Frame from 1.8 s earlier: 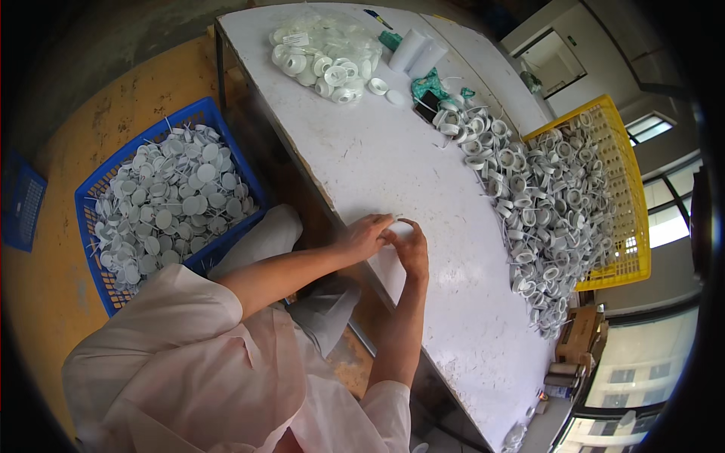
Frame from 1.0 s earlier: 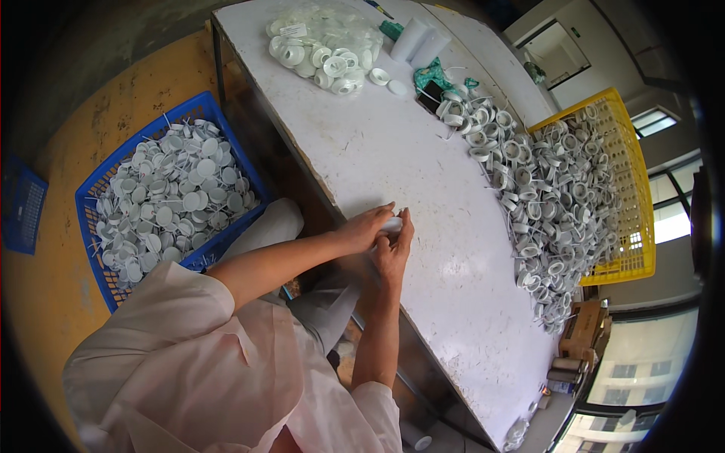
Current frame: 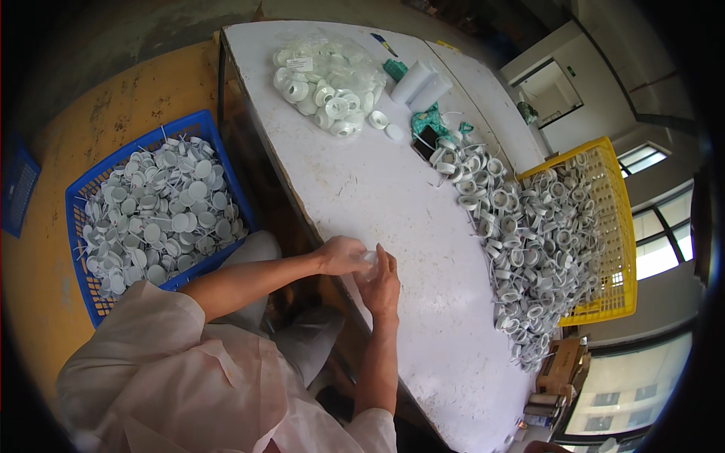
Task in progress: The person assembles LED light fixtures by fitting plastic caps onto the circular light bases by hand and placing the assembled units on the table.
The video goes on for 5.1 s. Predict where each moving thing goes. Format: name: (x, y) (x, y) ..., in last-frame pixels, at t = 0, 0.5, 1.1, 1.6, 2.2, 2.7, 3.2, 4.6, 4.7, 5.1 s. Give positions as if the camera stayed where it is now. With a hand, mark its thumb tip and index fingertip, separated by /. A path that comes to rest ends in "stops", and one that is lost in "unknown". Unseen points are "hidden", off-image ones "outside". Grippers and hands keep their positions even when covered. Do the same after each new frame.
small stack of translucent white discs: (369, 258) (405, 159) (393, 129) (405, 140) (388, 128) stops
pile of white wired light bases: (530, 243) (530, 243) (530, 243) (530, 243) (530, 243) (530, 243) (515, 245) (469, 280) (471, 280) (476, 277)
left hand: (365, 269)/(362, 257) (335, 163)/(334, 151) (336, 150)/(336, 141) (332, 154)/(334, 145) (360, 177)/(359, 169) (379, 195)/(378, 187) (515, 198)/(511, 194) (511, 231)/(513, 227) (508, 233)/(513, 229) (504, 236)/(507, 230)
right hand: (357, 270)/(380, 247) (389, 140)/(407, 128) (380, 113)/(395, 101) (390, 121)/(402, 110) (431, 267)/(443, 260) (465, 308)/(472, 304) (549, 280)/(553, 280) (521, 273)/(518, 275) stops

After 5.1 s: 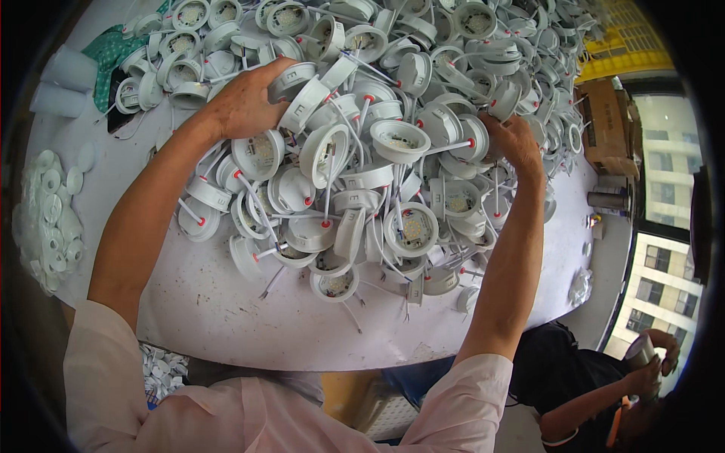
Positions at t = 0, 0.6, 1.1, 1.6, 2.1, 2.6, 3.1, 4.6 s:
pile of white wired light bases: (385, 153) (356, 148) (388, 97) stops
left hand: (299, 107)/(304, 69) (175, 290)/(150, 253) (139, 446)/(132, 447) unknown
right hand: (482, 116)/(482, 114) (341, 429)/(362, 439) outside outside outside outside (207, 452)/(213, 452) outside

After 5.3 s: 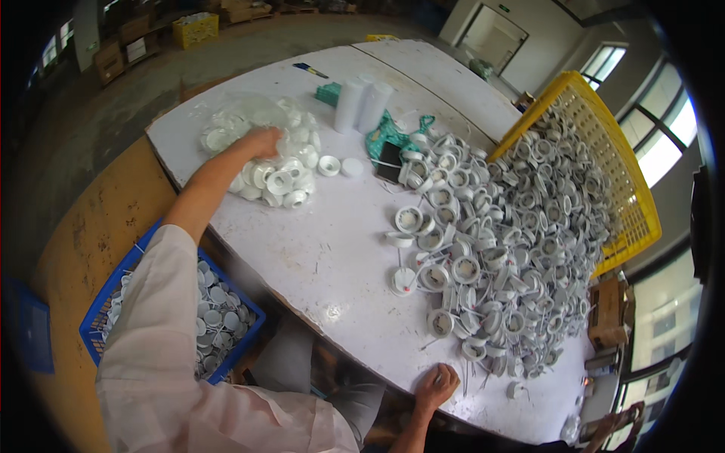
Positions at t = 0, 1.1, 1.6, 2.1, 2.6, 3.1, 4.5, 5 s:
stack of white plastic reflector caps: (279, 140) (252, 104) (332, 245) (420, 350) (409, 348) stops
white plastic reflector cap: hidden hidden hidden hidden hidden (418, 363) (417, 404) (449, 391)
left hand: (276, 157)/(280, 139) (255, 119)/(254, 102) (335, 257)/(346, 238) (429, 378)/(441, 350) (418, 367)/(428, 348) (415, 373)/(422, 348) (411, 405)/(412, 396) (409, 414)/(410, 410)
right hand: (439, 372)/(443, 367) (438, 377)/(442, 374) (435, 377)/(444, 368) (434, 359)/(433, 349) (422, 363)/(432, 352) (416, 366)/(426, 358) (427, 402)/(419, 401) (457, 392)/(459, 391)

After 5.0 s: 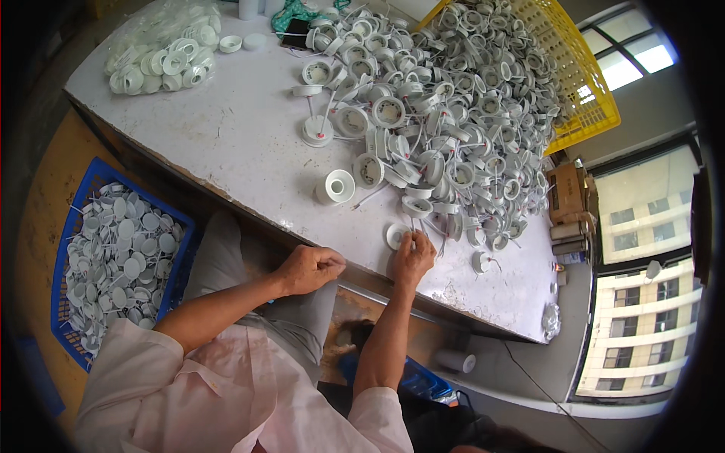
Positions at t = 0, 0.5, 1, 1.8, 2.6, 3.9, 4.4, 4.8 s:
white plastic reflector cap: (398, 237) (371, 275) (332, 299) (357, 282) (337, 270) (302, 266) stops
round white LED base with wire: (417, 206) (390, 238) (343, 253) (328, 264) (313, 270) (307, 268) stops
left hand: (339, 267)/(341, 262) (361, 253)/(364, 242) (329, 273)/(340, 239) (305, 284)/(318, 242) (310, 276)/(310, 260) (294, 270)/(303, 256) (293, 276)/(299, 254) (292, 270)/(298, 253)
right hand: (409, 237)/(412, 236) (381, 273)/(379, 270) (345, 293)/(347, 288) (362, 279)/(361, 274) (338, 271)/(338, 264) (315, 267)/(318, 267) (315, 269)/(321, 260) (310, 271)/(313, 262)

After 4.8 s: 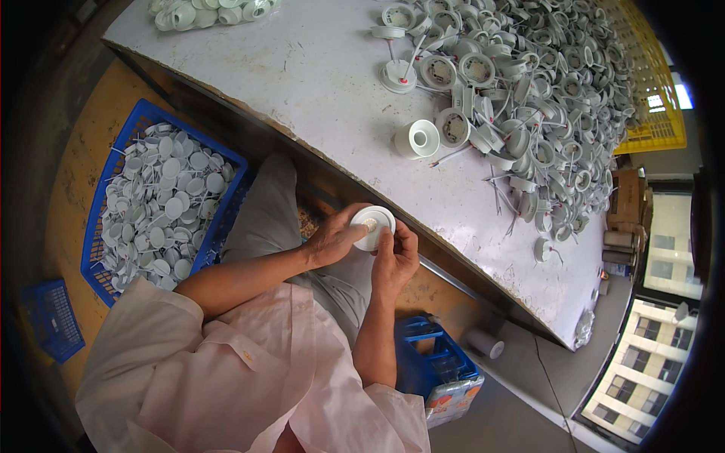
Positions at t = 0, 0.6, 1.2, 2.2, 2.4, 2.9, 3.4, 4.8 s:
white plastic reflector cap: (373, 228) (372, 229) (376, 232) (437, 235) (501, 246) (543, 250) stops
round white LED base with wire: (372, 229) (372, 230) (376, 234) (433, 236) (497, 246) (539, 249) stops
round white LED base with wire: (544, 249) (544, 249) (544, 249) (544, 249) (544, 249) (544, 249) (553, 254) (417, 284)
left hand: (364, 229)/(372, 210) (362, 230)/(373, 213) (364, 247)/(373, 235) (431, 246)/(436, 234) (436, 244)/(440, 233) (412, 253)/(415, 248) (404, 259)/(407, 254) (403, 311)/(439, 265)
right hand: (384, 233)/(389, 223) (385, 234)/(389, 228) (392, 233)/(396, 231) (428, 252)/(470, 225) (493, 253)/(520, 243) (543, 248)/(552, 251) (558, 260)/(571, 260) (433, 276)/(421, 264)

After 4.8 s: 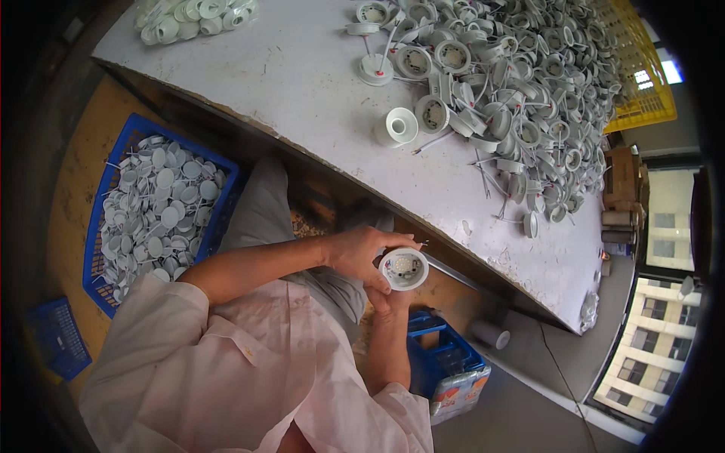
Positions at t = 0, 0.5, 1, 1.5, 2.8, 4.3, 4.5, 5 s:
round white LED base with wire: (403, 268) (371, 244) (371, 231) (343, 213) (343, 191) (348, 202) (348, 204) (361, 203)
white plastic reflector cap: hidden hidden hidden hidden (324, 182) (336, 197) (336, 199) (350, 197)
left hand: (382, 291)/(416, 242) (344, 277)/(353, 240) (346, 257)/(352, 216) (319, 226)/(326, 209) (309, 190)/(322, 190) (320, 202)/(326, 192) (320, 203)/(327, 193) (332, 211)/(339, 198)
right hand: (414, 255)/(400, 244) (376, 257)/(361, 252) (364, 231)/(365, 233) (378, 168)/(407, 153) (312, 210)/(344, 160) (347, 198)/(353, 189) (345, 198)/(352, 190) (351, 212)/(380, 182)

